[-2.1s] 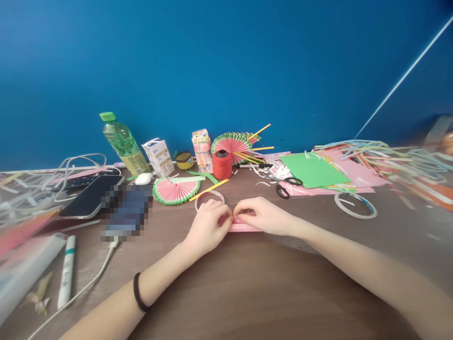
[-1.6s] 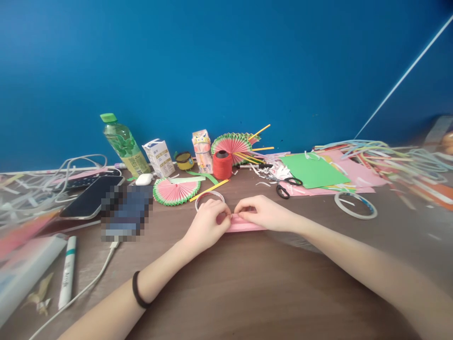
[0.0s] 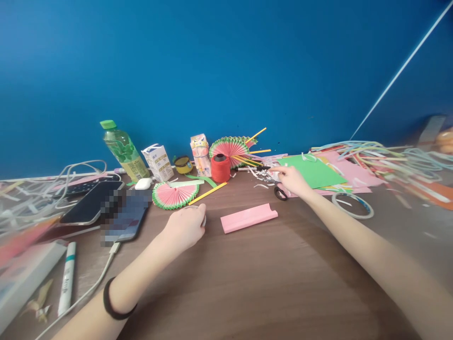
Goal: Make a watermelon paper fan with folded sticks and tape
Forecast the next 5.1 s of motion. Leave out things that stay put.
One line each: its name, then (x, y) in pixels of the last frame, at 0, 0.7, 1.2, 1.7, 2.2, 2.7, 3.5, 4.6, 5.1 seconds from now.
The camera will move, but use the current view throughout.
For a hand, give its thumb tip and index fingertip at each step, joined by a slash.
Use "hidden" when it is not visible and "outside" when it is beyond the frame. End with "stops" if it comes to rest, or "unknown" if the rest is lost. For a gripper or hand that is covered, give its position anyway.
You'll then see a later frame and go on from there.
pink paper folded into a stick: (248, 218) (247, 219) (241, 224) (228, 206) (228, 207) (228, 209) (227, 208) (227, 211) (228, 212)
thin double-sided tape roll: (191, 217) (175, 221) stops
left hand: (199, 225)/(202, 225) (208, 219)/(212, 217) (233, 230)/(232, 231) (211, 215)/(213, 214) (221, 216)/(218, 220) (222, 218)/(221, 222) (221, 219)/(222, 223) (226, 230)/(223, 231) (225, 228)/(226, 231)
right hand: (279, 175)/(269, 173) (258, 205)/(253, 210) (249, 224)/(248, 225) (242, 209)/(239, 210) (236, 213)/(238, 215) (236, 218)/(240, 219) (239, 218)/(241, 219) (242, 228)/(245, 224) (242, 225)/(245, 225)

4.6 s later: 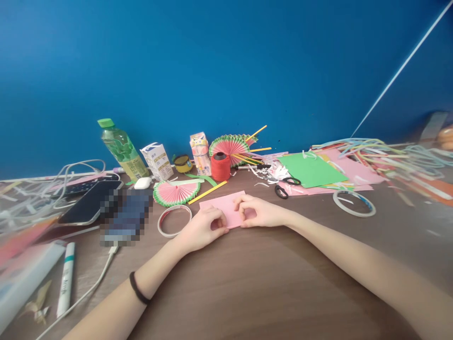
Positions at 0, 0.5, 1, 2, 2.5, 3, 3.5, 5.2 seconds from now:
left hand: (227, 229)/(224, 230) (226, 227)/(227, 230) (229, 235)/(225, 236) (226, 229)/(224, 234) (223, 228)/(221, 229) (225, 230)/(225, 236) (223, 226)/(223, 232) (207, 230)/(207, 240)
right hand: (243, 227)/(246, 223) (243, 224)/(246, 224) (245, 232)/(246, 228) (243, 226)/(247, 226) (241, 226)/(245, 224) (245, 226)/(244, 229) (243, 221)/(243, 227) (261, 224)/(260, 229)

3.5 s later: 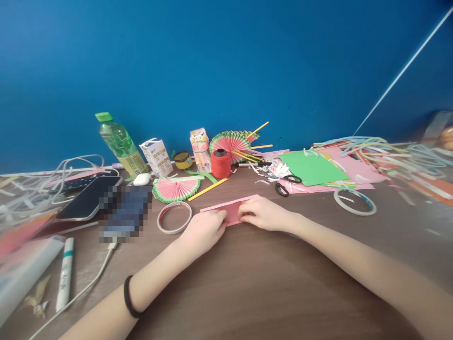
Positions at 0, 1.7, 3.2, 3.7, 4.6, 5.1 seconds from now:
left hand: (222, 223)/(223, 228) (206, 227)/(206, 236) (211, 223)/(211, 226) (207, 218)/(209, 224) (218, 216)/(215, 224) (213, 214)/(216, 219)
right hand: (243, 219)/(243, 224) (262, 221)/(260, 227) (251, 217)/(253, 216) (250, 211)/(252, 214) (244, 212)/(249, 217) (243, 208)/(249, 210)

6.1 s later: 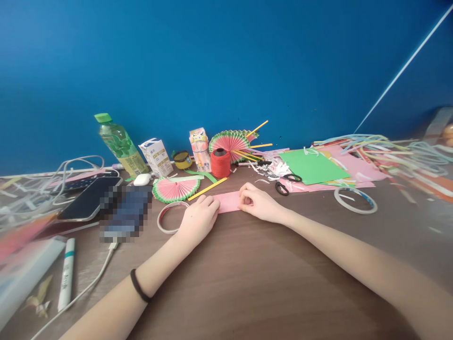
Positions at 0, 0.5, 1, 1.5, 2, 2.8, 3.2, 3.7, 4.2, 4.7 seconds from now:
left hand: (215, 208)/(214, 214) (216, 211)/(213, 216) (214, 207)/(214, 212) (216, 210)/(212, 214) (213, 207)/(211, 211) (212, 206)/(210, 211) (211, 207)/(210, 213) (211, 207)/(208, 212) (209, 206)/(209, 211) (207, 206)/(207, 210)

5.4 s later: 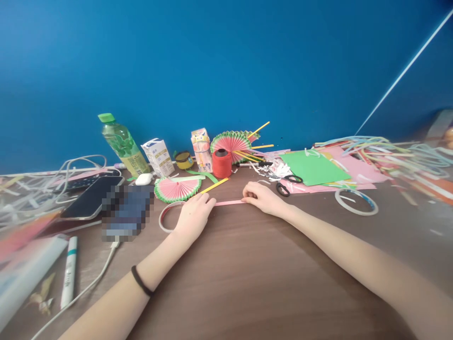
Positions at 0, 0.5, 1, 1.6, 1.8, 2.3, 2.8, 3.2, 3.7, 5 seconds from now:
pink paper folded into a stick: (229, 202) (229, 203) (230, 206) (235, 202) (236, 203) (236, 204) (243, 181) (243, 183) (241, 186) (236, 195)
thin double-sided tape roll: (174, 217) (174, 217) (174, 217) (174, 217) (174, 217) (174, 217) (174, 217) (182, 216) (212, 199) (221, 202)
left hand: (205, 206)/(208, 211) (219, 212)/(218, 205) (221, 209)/(220, 216) (224, 209)/(226, 216) (226, 211)/(227, 218) (224, 212)/(227, 218) (204, 194)/(208, 192) (195, 216)/(188, 224) (214, 199)/(216, 210) (223, 211)/(225, 219)
right hand: (242, 199)/(247, 201) (242, 204)/(238, 205) (240, 202)/(240, 207) (253, 184)/(240, 193) (253, 182)/(241, 196) (254, 189)/(248, 200) (260, 179)/(253, 179) (259, 188)/(245, 185) (256, 192)/(239, 191) (241, 197)/(246, 198)

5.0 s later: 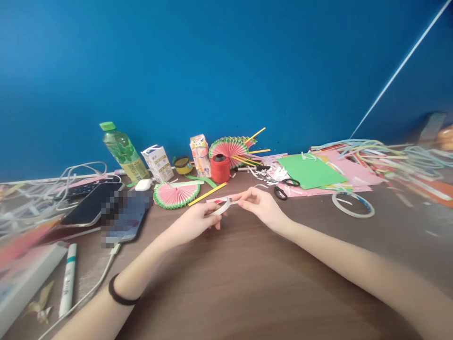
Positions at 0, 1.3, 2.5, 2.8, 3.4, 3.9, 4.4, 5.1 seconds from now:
pink paper folded into a stick: (234, 200) (233, 196) (229, 198) (229, 195) (235, 186) (231, 188) stops
thin double-sided tape roll: (219, 208) (218, 201) (222, 214) (228, 208) (233, 200) (229, 200) (233, 200) (234, 200)
pleated watermelon paper fan without handles: (176, 195) (176, 195) (181, 194) (178, 196) (199, 193) (222, 206) stops
left hand: (221, 216)/(224, 223) (214, 203)/(223, 208) (178, 195)/(178, 186) (180, 196)/(172, 193) (193, 194)/(191, 192) (211, 211)/(216, 209) (221, 212)/(222, 211) (224, 212)/(223, 212)
right hand: (238, 202)/(244, 203) (240, 202)/(245, 207) (238, 213)/(234, 209) (244, 207)/(237, 200) (248, 194)/(247, 185) (243, 203)/(246, 206) (240, 201)/(245, 204) (239, 202)/(246, 205)

